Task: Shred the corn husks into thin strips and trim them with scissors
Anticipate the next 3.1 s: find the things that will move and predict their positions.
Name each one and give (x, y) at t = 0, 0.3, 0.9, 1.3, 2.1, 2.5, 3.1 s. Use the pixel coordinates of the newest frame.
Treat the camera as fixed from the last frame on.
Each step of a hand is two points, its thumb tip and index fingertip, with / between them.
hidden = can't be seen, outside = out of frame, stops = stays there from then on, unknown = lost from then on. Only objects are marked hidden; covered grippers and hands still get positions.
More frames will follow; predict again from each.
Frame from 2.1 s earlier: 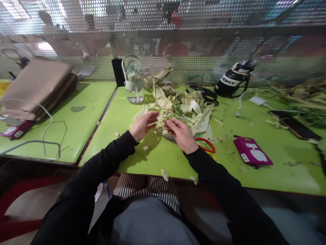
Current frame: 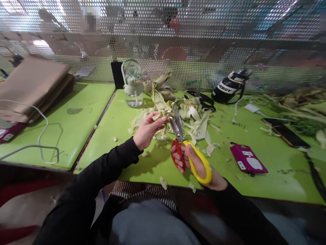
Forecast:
scissors with red and yellow handles: (182, 142) (183, 141) (185, 141) (192, 143) (204, 140) (206, 129) (196, 135)
small bunch of corn husk strips: (162, 116) (163, 116) (162, 117) (158, 116) (161, 119) (170, 126) (172, 132)
left hand: (167, 117)/(162, 115) (168, 118)/(163, 116) (168, 118)/(163, 117) (166, 116)/(162, 116) (171, 120)/(165, 120) (174, 134)/(167, 122) (174, 138)/(175, 130)
right hand: (186, 143)/(173, 152) (188, 142)/(175, 151) (188, 142)/(181, 155) (196, 150)/(183, 156) (186, 147)/(189, 146) (186, 130)/(192, 131) (173, 136)/(180, 132)

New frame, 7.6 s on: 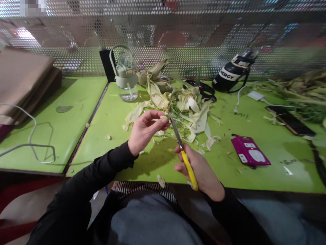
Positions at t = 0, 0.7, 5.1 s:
small bunch of corn husk strips: (164, 119) (164, 120) (167, 125)
left hand: (169, 119)/(163, 116) (169, 119)/(163, 117) (174, 131)/(167, 133)
right hand: (167, 159)/(176, 154) (167, 158)/(170, 155) (177, 163)/(176, 163)

